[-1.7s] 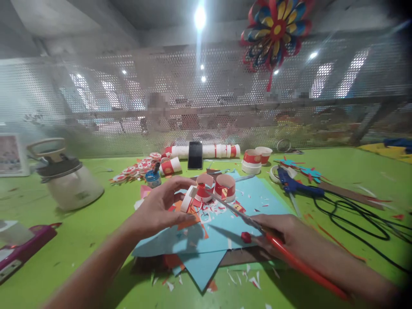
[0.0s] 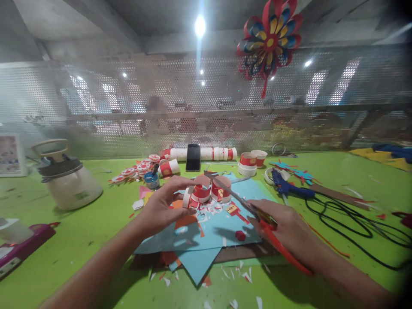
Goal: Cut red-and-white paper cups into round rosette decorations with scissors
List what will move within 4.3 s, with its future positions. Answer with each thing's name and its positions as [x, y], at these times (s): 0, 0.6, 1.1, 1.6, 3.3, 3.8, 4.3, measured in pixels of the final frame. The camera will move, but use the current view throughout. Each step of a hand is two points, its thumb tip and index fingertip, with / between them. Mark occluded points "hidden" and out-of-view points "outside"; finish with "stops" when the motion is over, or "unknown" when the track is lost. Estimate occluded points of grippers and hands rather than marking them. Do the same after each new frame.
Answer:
red and yellow scissors: [257, 218] [263, 211] [261, 214] hidden hidden [257, 216] [259, 218]
round red-and-white cup base rosette: [189, 198] [195, 207] [198, 216] [192, 226] hidden hidden [114, 221]
left hand: [193, 210]/[195, 186] [187, 193]/[198, 190] [190, 191]/[202, 200] [184, 206]/[195, 203] [127, 212]/[124, 203] [137, 198]/[134, 191] [189, 204]/[187, 195]
right hand: [251, 221]/[243, 211] [259, 207]/[255, 199] [259, 214]/[260, 206] unknown

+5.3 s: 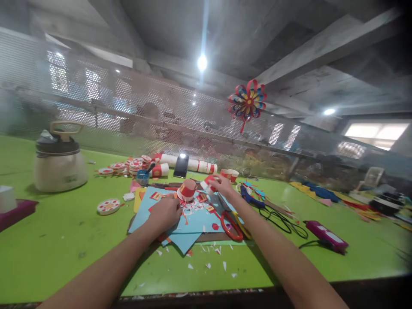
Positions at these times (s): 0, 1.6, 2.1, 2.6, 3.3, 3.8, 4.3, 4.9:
cut red-and-white paper cup: [187, 191] [234, 163] [225, 172] stops
left hand: [180, 208]/[178, 212] [181, 209]/[179, 214] [181, 209]/[178, 214] [181, 209]/[179, 214] [200, 199]/[201, 205] outside unknown
right hand: [206, 181]/[207, 177] [232, 159]/[234, 156] [224, 170]/[226, 167] unknown

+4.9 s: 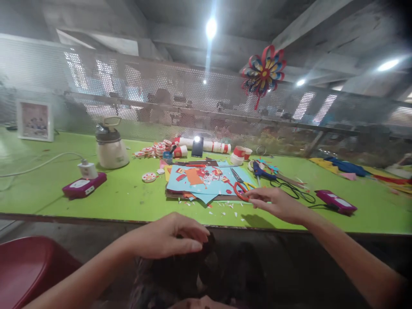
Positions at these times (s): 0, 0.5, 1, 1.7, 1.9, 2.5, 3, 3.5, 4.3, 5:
round red-and-white cup base rosette: [149, 177] [149, 177] [149, 177] [149, 177] [149, 177] [149, 177] [149, 177] [149, 177] [151, 176] [211, 170]
left hand: [201, 248]/[209, 245] [217, 182]/[212, 188] [213, 180]/[210, 186] [212, 176]/[207, 184] [212, 178]/[207, 185] [214, 179]/[210, 186] [214, 177]/[211, 184] [180, 158]/[179, 159] [155, 176]/[153, 168] [213, 173]/[216, 156]
right hand: [251, 200]/[244, 198] [229, 185]/[225, 189] [217, 169]/[215, 172] [220, 173]/[220, 180] [220, 173]/[220, 181] [219, 174]/[220, 181] [219, 175]/[216, 177] [220, 175]/[217, 176] [220, 176]/[216, 177] [220, 172]/[217, 174]

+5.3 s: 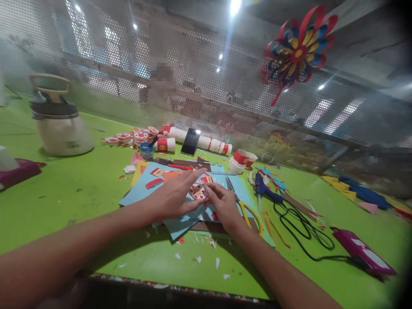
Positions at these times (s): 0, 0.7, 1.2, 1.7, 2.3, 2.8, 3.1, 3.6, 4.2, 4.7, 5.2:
left hand: [201, 200]/[206, 171] [201, 206]/[206, 179] [196, 202]/[201, 176] [192, 204]/[202, 176] [193, 204]/[203, 176] [193, 204]/[200, 172] [193, 200]/[198, 173] [200, 182]/[203, 181] [195, 180]/[202, 187] [195, 183]/[205, 182] [195, 182]/[202, 177]
right hand: [204, 187]/[201, 187] [203, 189]/[200, 191] [198, 195]/[198, 182] [196, 199]/[198, 181] [194, 200]/[198, 180] [197, 197]/[201, 178] [197, 196]/[201, 179] [196, 197]/[199, 181] [195, 200]/[199, 180] [195, 200]/[199, 180] [195, 201]/[201, 177]

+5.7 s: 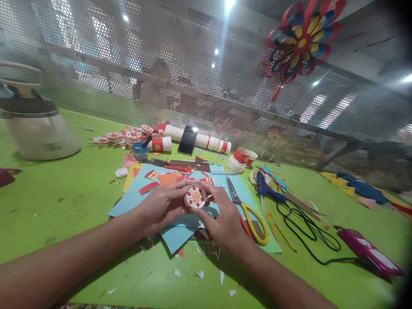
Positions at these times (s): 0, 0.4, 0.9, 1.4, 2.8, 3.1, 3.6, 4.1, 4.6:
left hand: [192, 187]/[202, 182] [192, 187]/[202, 183] [191, 190]/[202, 188] [193, 192]/[202, 190] [194, 193]/[204, 197] [195, 195]/[205, 203] [196, 194]/[199, 213] [193, 189]/[198, 201] [196, 190]/[200, 204]
right hand: [196, 208]/[200, 183] [195, 209]/[200, 184] [194, 210]/[199, 184] [191, 211]/[196, 189] [209, 190]/[202, 189] [204, 195]/[202, 195] [205, 194]/[204, 198] [207, 191]/[204, 199] [207, 192]/[205, 204]

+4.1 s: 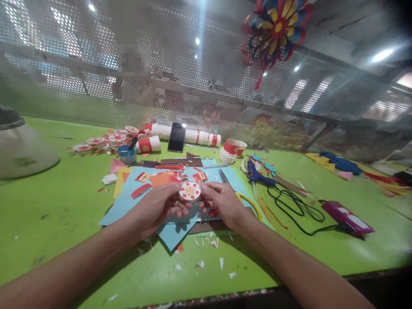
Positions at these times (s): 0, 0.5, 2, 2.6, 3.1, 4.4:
left hand: [185, 186]/[191, 197] [188, 186]/[194, 199] [190, 201]/[191, 179] [192, 204]/[189, 177] [192, 203]/[193, 182] [194, 203]/[194, 184]

